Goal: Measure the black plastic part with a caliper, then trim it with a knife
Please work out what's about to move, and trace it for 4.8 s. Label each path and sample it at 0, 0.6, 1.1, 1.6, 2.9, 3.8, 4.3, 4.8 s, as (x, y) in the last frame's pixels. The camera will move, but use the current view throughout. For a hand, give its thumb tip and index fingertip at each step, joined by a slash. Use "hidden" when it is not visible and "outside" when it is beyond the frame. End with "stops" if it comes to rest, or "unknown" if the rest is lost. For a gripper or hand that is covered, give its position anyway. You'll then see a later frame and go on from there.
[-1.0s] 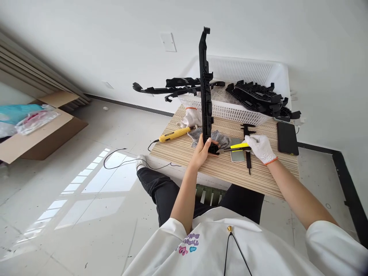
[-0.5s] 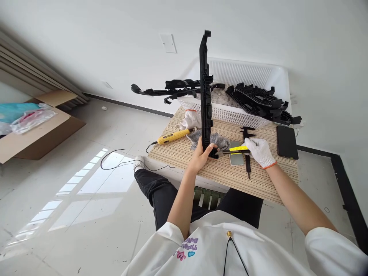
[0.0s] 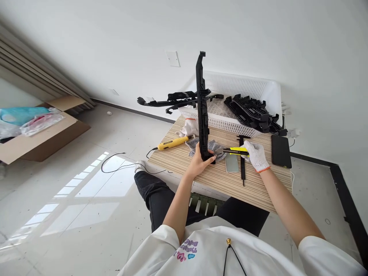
long black plastic part: (202, 107) (209, 121) (212, 121) (213, 122) (200, 108) (203, 107) (204, 104) (206, 104)
yellow utility knife: (237, 150) (216, 153) (216, 153) (216, 154) (234, 156) (235, 158) stops
left hand: (215, 156)/(206, 143) (220, 167)/(217, 160) (227, 237)/(229, 195) (182, 167)/(167, 163) (201, 151)/(208, 148) (210, 157)/(207, 154) (204, 152)/(207, 147) (204, 153)/(208, 147)
right hand: (241, 142)/(240, 148) (212, 159)/(208, 151) (210, 162)/(209, 152) (212, 161)/(209, 152) (234, 161)/(233, 156) (235, 161)/(233, 158) stops

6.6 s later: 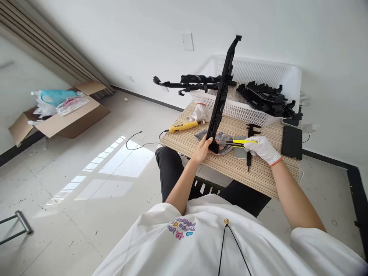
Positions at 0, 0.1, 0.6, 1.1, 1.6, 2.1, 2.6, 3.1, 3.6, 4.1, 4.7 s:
long black plastic part: (223, 93) (223, 94) (223, 95) (221, 95) (215, 99) (211, 101) (213, 103) (213, 104) (213, 106) stops
yellow utility knife: (241, 143) (241, 142) (241, 142) (243, 141) (245, 139) (241, 140) (242, 134) stops
right hand: (243, 144)/(242, 145) (242, 145)/(242, 146) (243, 144)/(243, 146) (244, 144)/(244, 145) (243, 144)/(242, 143) (240, 143)/(240, 141) (242, 137)/(241, 137) (240, 136)/(240, 136) stops

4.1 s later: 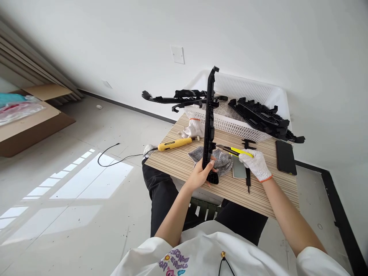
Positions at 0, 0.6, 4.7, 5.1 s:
long black plastic part: (209, 124) (211, 125) (220, 119) (225, 122)
yellow utility knife: (237, 151) (237, 152) (213, 149) (218, 150)
right hand: (237, 155)/(237, 154) (238, 156)/(237, 154) (213, 155)/(215, 145) (217, 155)/(217, 145)

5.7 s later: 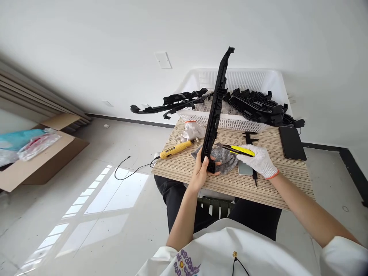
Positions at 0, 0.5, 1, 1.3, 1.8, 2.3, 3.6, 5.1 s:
yellow utility knife: (239, 150) (236, 156) (235, 158) (235, 158) (234, 158) (235, 158) (238, 165) (236, 160)
left hand: (208, 156)/(206, 147) (205, 159)/(211, 155) (205, 161)/(211, 155) (208, 161)/(211, 155) (211, 161)/(213, 154) (212, 160)/(213, 153) (211, 161)/(213, 155) (214, 164)/(213, 156)
right hand: (236, 156)/(236, 150) (235, 160)/(235, 153) (235, 162)/(234, 155) (233, 163)/(233, 155) (234, 162)/(233, 155) (233, 163)/(235, 160) (241, 170)/(245, 173) (236, 167)/(241, 168)

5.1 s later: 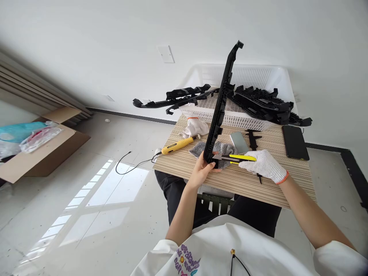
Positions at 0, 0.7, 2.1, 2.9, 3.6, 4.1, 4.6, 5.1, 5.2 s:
long black plastic part: (221, 103) (219, 104) (213, 107) (213, 105) (213, 107) (209, 104) (209, 109) (214, 109) (215, 108)
yellow utility knife: (238, 158) (238, 157) (240, 157) (240, 154) (241, 150) (237, 147) (241, 146) (241, 148) (239, 150)
left hand: (216, 161)/(215, 153) (219, 161)/(216, 155) (216, 159)/(214, 152) (214, 154)/(213, 150) (212, 154)/(216, 154) (214, 154)/(214, 152) (211, 154)/(210, 150) (216, 158)/(211, 149) (216, 158)/(211, 148)
right hand: (238, 165)/(243, 166) (237, 162)/(240, 162) (238, 160)/(240, 158) (238, 159)/(240, 157) (238, 155)/(241, 153) (235, 152)/(238, 151) (238, 152)/(242, 148) stops

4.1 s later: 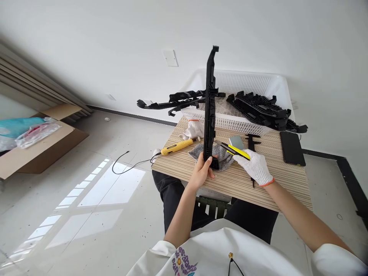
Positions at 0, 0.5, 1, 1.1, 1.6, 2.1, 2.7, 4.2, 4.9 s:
long black plastic part: (210, 107) (210, 112) (215, 112) (215, 112) (218, 112) (211, 114) (217, 113) (223, 114) (223, 108)
yellow utility knife: (236, 150) (239, 149) (240, 151) (238, 153) (241, 150) (241, 153) (239, 152) (242, 155) (241, 162)
left hand: (213, 156)/(213, 154) (210, 156)/(209, 152) (215, 160)/(211, 151) (215, 161)/(210, 151) (217, 162)/(214, 154) (213, 158)/(213, 160) (214, 159)/(215, 161) (214, 166)/(213, 155) (216, 168)/(214, 156)
right hand: (234, 155)/(237, 154) (237, 155)/(241, 151) (237, 156)/(241, 150) (236, 158)/(240, 151) (238, 156)/(243, 150) (237, 159)/(239, 153) (236, 157)/(240, 151) (240, 163)/(239, 156) (242, 168)/(239, 160)

